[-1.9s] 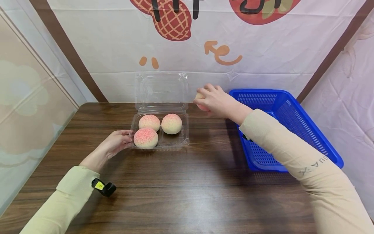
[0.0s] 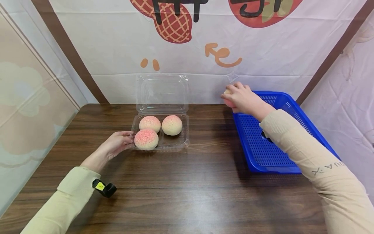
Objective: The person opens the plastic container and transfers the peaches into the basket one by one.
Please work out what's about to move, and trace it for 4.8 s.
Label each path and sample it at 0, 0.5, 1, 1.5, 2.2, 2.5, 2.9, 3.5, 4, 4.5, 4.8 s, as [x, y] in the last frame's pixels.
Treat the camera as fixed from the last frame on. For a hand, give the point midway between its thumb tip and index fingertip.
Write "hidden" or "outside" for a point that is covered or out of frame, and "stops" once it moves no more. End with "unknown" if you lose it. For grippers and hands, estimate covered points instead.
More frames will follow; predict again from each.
pink and cream peach: [232, 98] [238, 98] [242, 99] [245, 101] [247, 107] [247, 110] [248, 114] [248, 117] [249, 117] [252, 117] [253, 117]
right hand: [219, 106] [225, 105] [228, 105] [231, 107] [234, 112] [234, 114] [235, 117] [234, 119] [236, 117] [236, 114] [237, 112]

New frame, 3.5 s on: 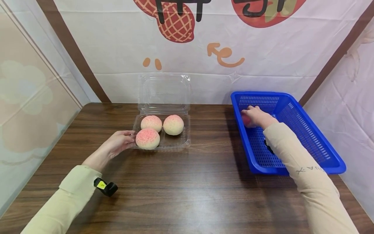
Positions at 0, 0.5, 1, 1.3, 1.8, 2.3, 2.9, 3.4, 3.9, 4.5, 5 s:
right hand: [236, 119] [237, 117] [238, 115] [239, 112] [239, 110] [237, 107] [232, 104] [226, 102] [221, 102] [212, 103] [208, 104]

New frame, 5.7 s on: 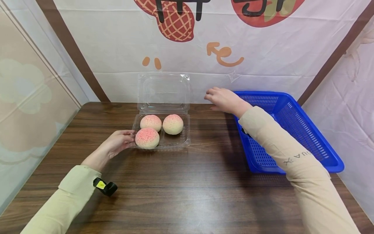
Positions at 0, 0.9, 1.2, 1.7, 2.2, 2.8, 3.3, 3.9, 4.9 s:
right hand: [200, 105] [189, 106] [186, 108] [179, 111] [174, 114] [170, 115] [168, 118] [166, 120] [162, 123]

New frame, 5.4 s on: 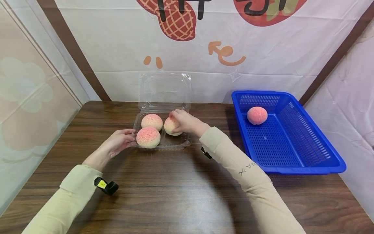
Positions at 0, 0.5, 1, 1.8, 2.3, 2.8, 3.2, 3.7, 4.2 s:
pink and cream peach: [174, 125] [173, 129] [173, 129] [174, 129] [173, 126] [174, 123] [176, 121] [178, 120] [180, 118]

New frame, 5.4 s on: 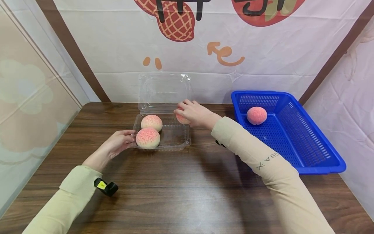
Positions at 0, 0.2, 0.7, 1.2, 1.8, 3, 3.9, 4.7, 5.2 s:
pink and cream peach: [185, 115] [185, 115] [188, 113] [191, 111] [196, 109] [205, 105] [213, 102] [222, 100] [227, 99]
right hand: [175, 120] [176, 119] [178, 117] [178, 113] [181, 110] [195, 109] [199, 104] [212, 105] [216, 103]

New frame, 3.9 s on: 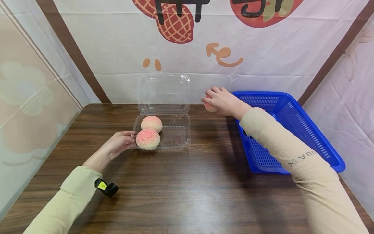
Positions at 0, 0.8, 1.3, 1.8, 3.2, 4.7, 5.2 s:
pink and cream peach: [213, 103] [221, 100] [226, 99] [231, 99] [246, 99] [260, 102] [267, 105]
right hand: [198, 104] [211, 105] [215, 103] [220, 104] [235, 104] [249, 106] [255, 106]

